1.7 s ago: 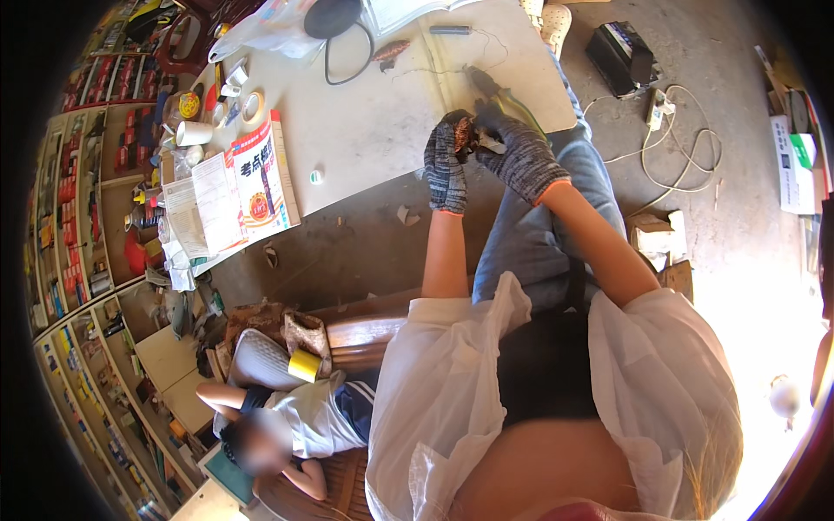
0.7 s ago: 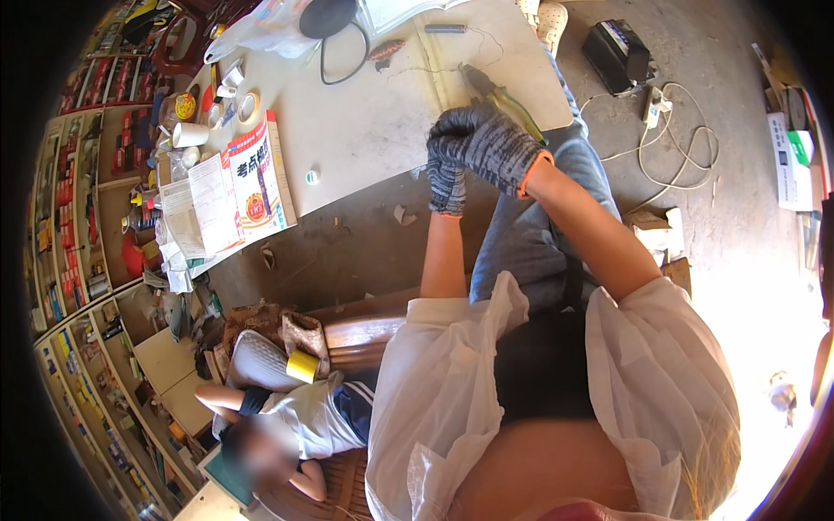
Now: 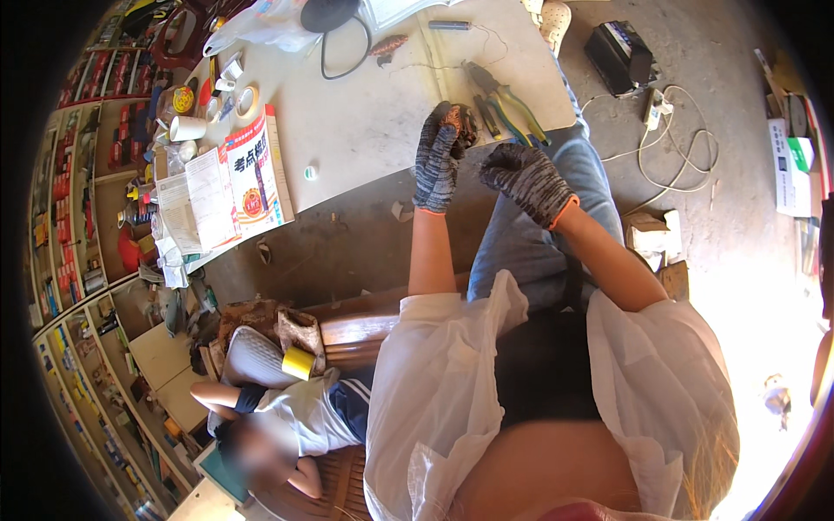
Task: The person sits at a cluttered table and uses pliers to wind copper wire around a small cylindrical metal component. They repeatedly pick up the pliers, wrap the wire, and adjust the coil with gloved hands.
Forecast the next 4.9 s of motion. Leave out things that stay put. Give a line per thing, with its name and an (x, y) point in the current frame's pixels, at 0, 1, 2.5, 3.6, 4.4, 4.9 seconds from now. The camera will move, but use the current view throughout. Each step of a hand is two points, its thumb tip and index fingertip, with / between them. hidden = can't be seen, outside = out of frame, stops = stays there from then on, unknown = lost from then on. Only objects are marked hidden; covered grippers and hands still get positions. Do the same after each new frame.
copper wire coil: (455, 120) (489, 143) (467, 118) (482, 115) (467, 126) (457, 134)
dark cylindrical metal component: (465, 134) (478, 134) (481, 132) (484, 133) (475, 127) (485, 140)
left hand: (452, 126)/(452, 108) (469, 118)/(473, 114) (476, 123)/(464, 105) (470, 112)/(470, 107) (455, 110)/(466, 120) (436, 121)/(459, 128)
right hand: (485, 175)/(484, 167) (473, 82)/(479, 77) (484, 118)/(490, 107) (487, 121)/(491, 108) (470, 124)/(487, 102) (481, 114)/(469, 112)

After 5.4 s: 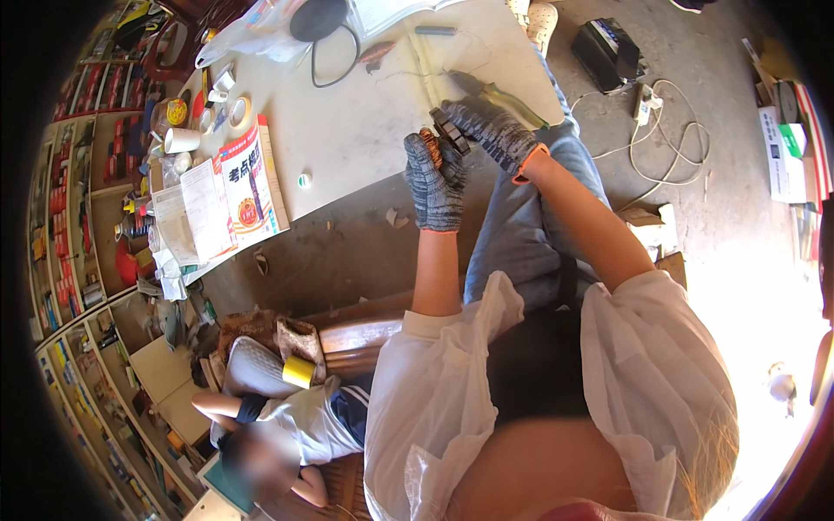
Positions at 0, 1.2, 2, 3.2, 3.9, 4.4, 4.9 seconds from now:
copper wire coil: (431, 147) (425, 132) (428, 136) hidden hidden (420, 119) hidden
dark cylindrical metal component: (450, 132) (452, 123) (457, 124) (465, 126) (461, 125) (467, 120) (459, 115)
pliers with green and yellow handles: (495, 98) (506, 138) (489, 168) (487, 151) (485, 151) (478, 149) (469, 156)
left hand: (402, 138)/(429, 139) (411, 116)/(433, 122) (415, 119)/(437, 127) (444, 115)/(437, 111) (435, 108)/(440, 122) (436, 103)/(436, 104) (415, 90)/(427, 104)
right hand: (451, 122)/(446, 109) (493, 146)/(495, 148) (473, 160)/(477, 179) (491, 174)/(506, 179) (488, 173)/(499, 162) (478, 171)/(488, 162) (468, 177)/(471, 171)

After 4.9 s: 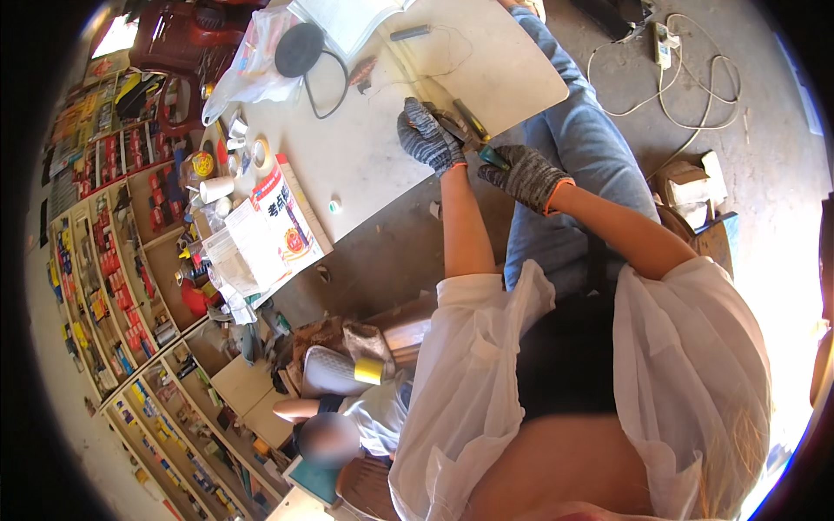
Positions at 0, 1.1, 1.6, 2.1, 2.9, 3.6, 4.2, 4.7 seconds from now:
copper wire coil: hidden hidden hidden (377, 162) (431, 161) (503, 201) (475, 191) (485, 187)
dark cylindrical metal component: (446, 128) (462, 117) (428, 123) stops
pliers with green and yellow handles: (482, 151) (465, 137) (502, 106) (466, 97) (475, 114) stops
left hand: (408, 100)/(427, 108) (405, 81)/(425, 99) (382, 103)/(405, 104) (341, 174)/(378, 140) (400, 185)/(430, 130) (515, 208)/(480, 170) (512, 193)/(472, 161) (515, 184)/(483, 154)
right hand: (484, 173)/(488, 164) (471, 158)/(478, 149) (502, 134)/(512, 108) (463, 130)/(469, 106) (467, 181)/(467, 154) (510, 165)/(505, 144) (512, 203)/(484, 170) (538, 196)/(497, 167)

